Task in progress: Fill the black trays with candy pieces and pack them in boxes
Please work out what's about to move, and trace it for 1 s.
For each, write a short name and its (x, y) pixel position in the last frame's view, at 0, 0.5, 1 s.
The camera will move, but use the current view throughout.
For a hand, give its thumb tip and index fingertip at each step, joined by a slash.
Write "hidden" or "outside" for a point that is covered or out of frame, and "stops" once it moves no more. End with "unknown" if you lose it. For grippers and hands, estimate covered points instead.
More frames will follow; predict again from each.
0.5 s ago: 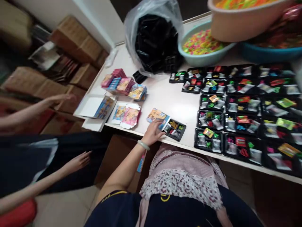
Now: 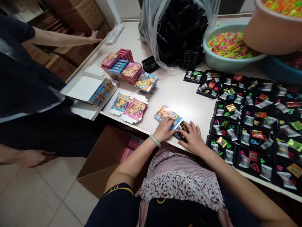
left hand: (178, 130)/(175, 126) (174, 124)/(172, 126) (173, 123)/(170, 124)
right hand: (180, 140)/(178, 130) (182, 136)/(179, 128) (185, 137)/(178, 129)

